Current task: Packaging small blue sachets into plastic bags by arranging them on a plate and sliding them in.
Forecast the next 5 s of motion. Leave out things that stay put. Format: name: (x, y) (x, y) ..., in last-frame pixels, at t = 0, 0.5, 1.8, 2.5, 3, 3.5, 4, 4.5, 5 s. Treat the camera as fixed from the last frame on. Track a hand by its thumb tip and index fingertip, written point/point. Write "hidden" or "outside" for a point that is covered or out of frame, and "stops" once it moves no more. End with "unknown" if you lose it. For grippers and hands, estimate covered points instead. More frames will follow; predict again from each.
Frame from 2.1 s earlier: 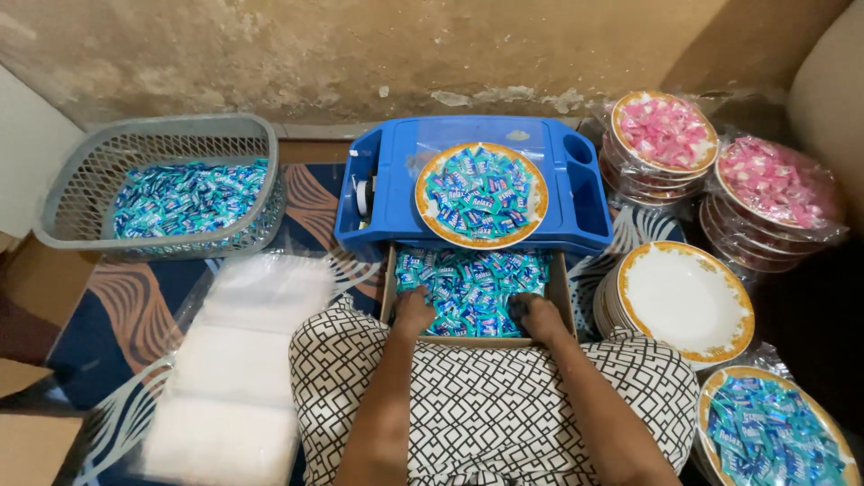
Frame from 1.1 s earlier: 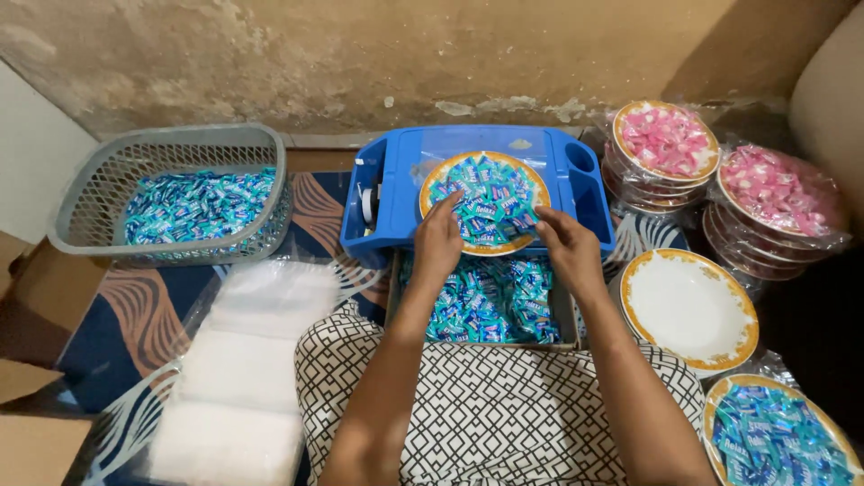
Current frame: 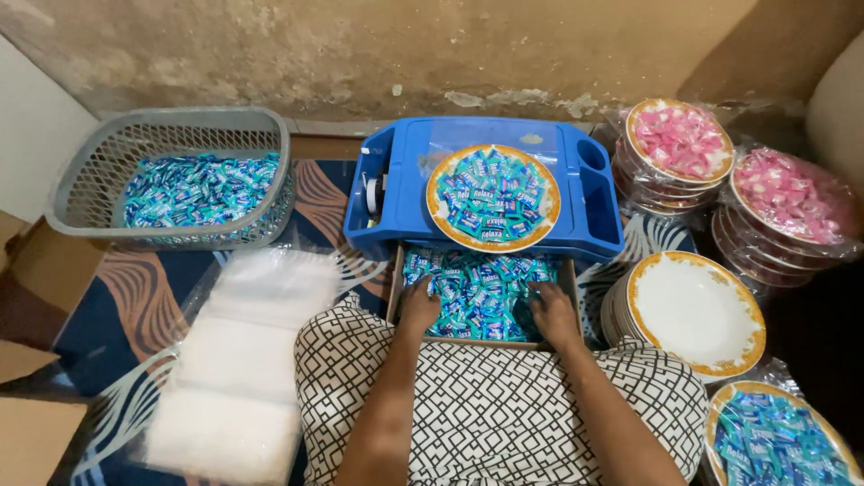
small blue sachets: hidden hidden hidden (442, 301) (431, 289) (429, 294) (467, 202) hidden hidden
small blue sachets: hidden hidden hidden (532, 309) (544, 297) (536, 304) (553, 206) hidden hidden
left hand: (435, 295)/(432, 277) (448, 303)/(444, 301) (417, 251)/(419, 250) (448, 310)/(446, 299) (432, 287)/(437, 284) (431, 300)/(437, 293) (462, 211)/(469, 194) (434, 304)/(430, 286) (437, 308)/(447, 297)
right hand: (532, 299)/(527, 283) (519, 313)/(516, 300) (554, 280)/(543, 268) (530, 311)/(529, 298) (543, 291)/(540, 281) (535, 306)/(531, 296) (552, 208)/(549, 185) (521, 323)/(522, 295) (526, 306)/(519, 296)

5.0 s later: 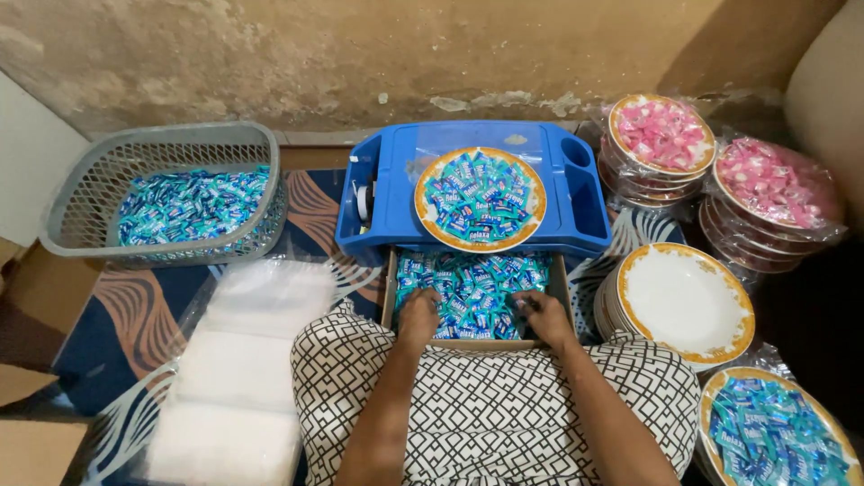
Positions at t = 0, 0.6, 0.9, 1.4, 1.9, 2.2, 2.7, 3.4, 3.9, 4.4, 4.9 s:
small blue sachets: (433, 302) (414, 289) (440, 199) hidden hidden hidden hidden hidden hidden hidden hidden
small blue sachets: (521, 305) (526, 292) (522, 214) hidden hidden hidden hidden hidden hidden hidden hidden
small blue sachets: hidden hidden hidden hidden hidden hidden hidden hidden (432, 297) (454, 200) hidden
left hand: (431, 312)/(440, 300) (417, 284)/(420, 276) (449, 194)/(448, 181) (437, 304)/(432, 285) (438, 299)/(438, 293) (414, 273)/(419, 261) (428, 244)/(439, 231) (432, 305)/(434, 288) (437, 310)/(437, 288) (445, 210)/(460, 187) (429, 308)/(429, 287)
right hand: (518, 305)/(511, 296) (522, 294)/(522, 282) (520, 222)/(520, 203) (520, 316)/(516, 294) (520, 304)/(521, 294) (532, 285)/(529, 268) (473, 217)/(475, 205) (520, 298)/(515, 286) (526, 303)/(522, 287) (529, 214)/(525, 189) (521, 325)/(519, 299)

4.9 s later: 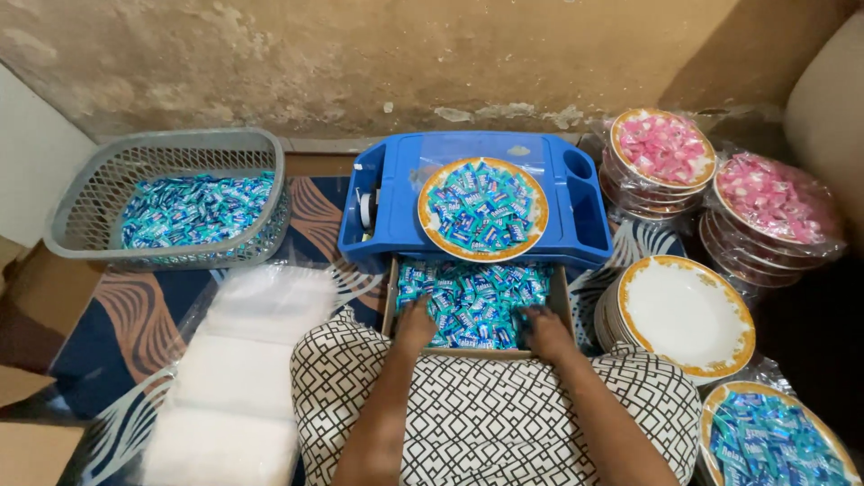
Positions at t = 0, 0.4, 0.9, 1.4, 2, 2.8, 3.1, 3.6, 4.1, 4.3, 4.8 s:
small blue sachets: hidden hidden (432, 314) (430, 314) (437, 224) hidden hidden hidden hidden hidden hidden
small blue sachets: hidden hidden (529, 312) (516, 322) (533, 235) hidden hidden hidden hidden hidden hidden
left hand: (430, 318)/(431, 297) (432, 330)/(438, 322) (431, 319)/(434, 314) (428, 318)/(433, 310) (445, 227)/(444, 209) (432, 331)/(432, 315) (427, 323)/(436, 307) (420, 306)/(425, 293) (446, 216)/(452, 187) (412, 272)/(420, 259) (427, 331)/(435, 320)
right hand: (523, 337)/(521, 311) (518, 327)/(515, 317) (526, 309)/(521, 299) (517, 325)/(513, 317) (540, 241)/(532, 227) (520, 337)/(519, 318) (520, 327)/(518, 312) (535, 315)/(532, 305) (536, 232)/(528, 205) (537, 289)/(527, 280) (521, 330)/(510, 317)

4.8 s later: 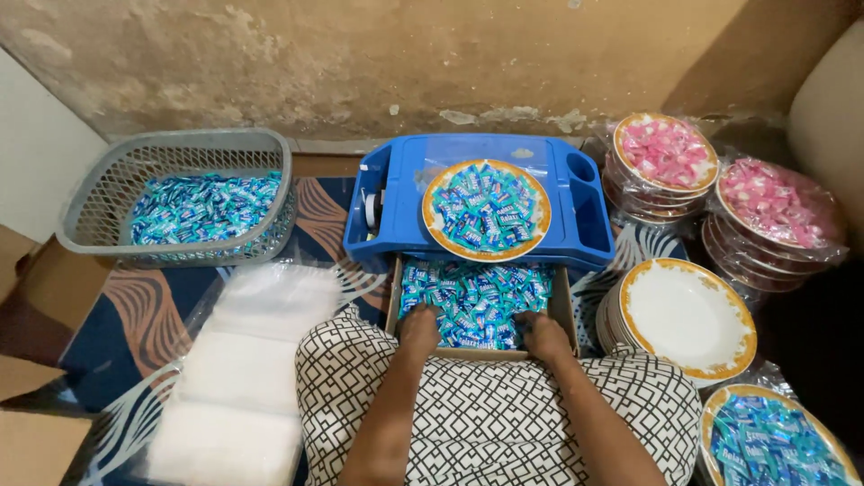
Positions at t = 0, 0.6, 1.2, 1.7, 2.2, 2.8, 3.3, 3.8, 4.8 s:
small blue sachets: (520, 323) (527, 232) hidden hidden hidden hidden hidden hidden hidden
left hand: (432, 331)/(439, 320) (439, 234)/(450, 216) (418, 286)/(428, 277) (423, 300)/(431, 295) (423, 302)/(431, 297) (424, 304)/(431, 299) (423, 303)/(430, 298) (435, 318)/(437, 300) (423, 242)/(433, 232)
right hand: (525, 331)/(515, 318) (545, 237)/(535, 223) (467, 229)/(477, 221) (450, 229)/(453, 217) (447, 227)/(454, 206) (449, 218)/(460, 196) (465, 225)/(464, 202) (524, 334)/(518, 313) (562, 237)/(558, 227)

